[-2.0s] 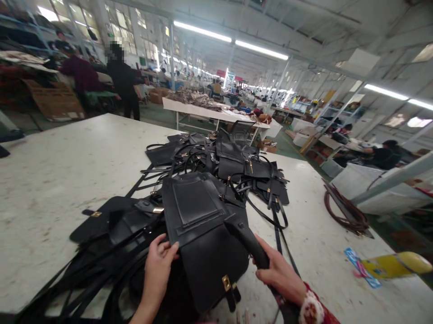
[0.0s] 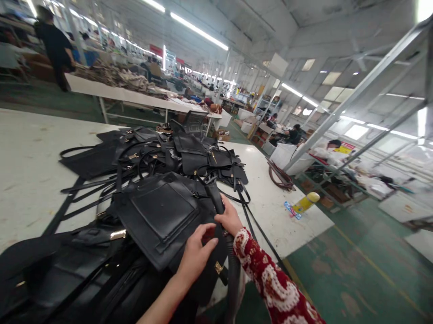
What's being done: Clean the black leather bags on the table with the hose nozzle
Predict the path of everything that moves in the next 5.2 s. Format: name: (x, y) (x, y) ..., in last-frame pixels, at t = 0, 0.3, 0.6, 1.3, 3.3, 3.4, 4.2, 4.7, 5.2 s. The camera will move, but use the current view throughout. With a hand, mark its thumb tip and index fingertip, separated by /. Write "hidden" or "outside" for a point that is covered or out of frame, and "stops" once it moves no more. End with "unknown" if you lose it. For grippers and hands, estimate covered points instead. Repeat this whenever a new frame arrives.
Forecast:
black hose nozzle: (216, 200) (209, 202) (209, 197) (224, 200) hidden (214, 219) (184, 244) (191, 261) (178, 242)
black leather backpack with gold buckles: (173, 229) (173, 229) (173, 229) (173, 229) (173, 229) (173, 229) (173, 229) (174, 233) (164, 237)
left hand: (220, 241)/(221, 231) (235, 239)/(231, 234) (240, 230)/(233, 238) (270, 280)/(281, 266) unknown

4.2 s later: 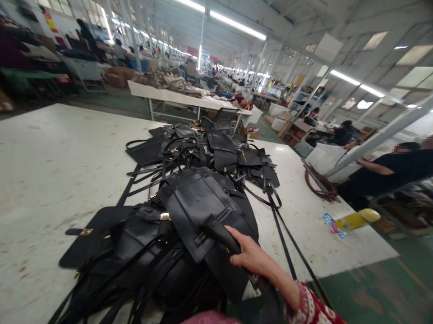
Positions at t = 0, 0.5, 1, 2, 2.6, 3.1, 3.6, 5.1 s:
black hose nozzle: (221, 235) (227, 253) (218, 233) (212, 222) (209, 217) (183, 214) (245, 222) (275, 211)
black leather backpack with gold buckles: (206, 221) (208, 222) (196, 224) (180, 241) (185, 243) (183, 251) hidden (198, 211)
right hand: (235, 261)/(223, 227) (246, 281)/(230, 246) (232, 263)/(221, 227) (221, 249)/(214, 215) (221, 239)/(212, 208) (194, 234)/(187, 201) (252, 248)/(249, 212) (272, 230)/(279, 204)

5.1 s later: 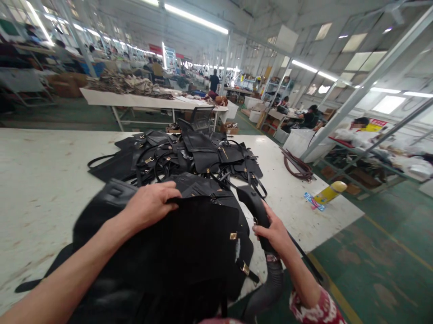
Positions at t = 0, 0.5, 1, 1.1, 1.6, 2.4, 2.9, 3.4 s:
black hose nozzle: (256, 208) (281, 220) (250, 247) (241, 250) (182, 264) (138, 314) (145, 293) (213, 226)
black leather backpack with gold buckles: (169, 234) (194, 235) (189, 233) (176, 240) (165, 252) (162, 256) (162, 250) (168, 247)
left hand: (174, 205)/(176, 203) (181, 240)/(198, 227) (151, 244)/(145, 227) (135, 249)/(110, 239) (130, 276)/(131, 257) (84, 292)/(125, 271) (74, 299)/(124, 274) (152, 262)/(148, 254)
right hand: (255, 228)/(259, 200) (280, 240)/(288, 213) (265, 287)/(251, 235) (260, 295)/(243, 239) (203, 303)/(185, 251) outside/(140, 297) outside/(145, 281) (221, 252)/(215, 214)

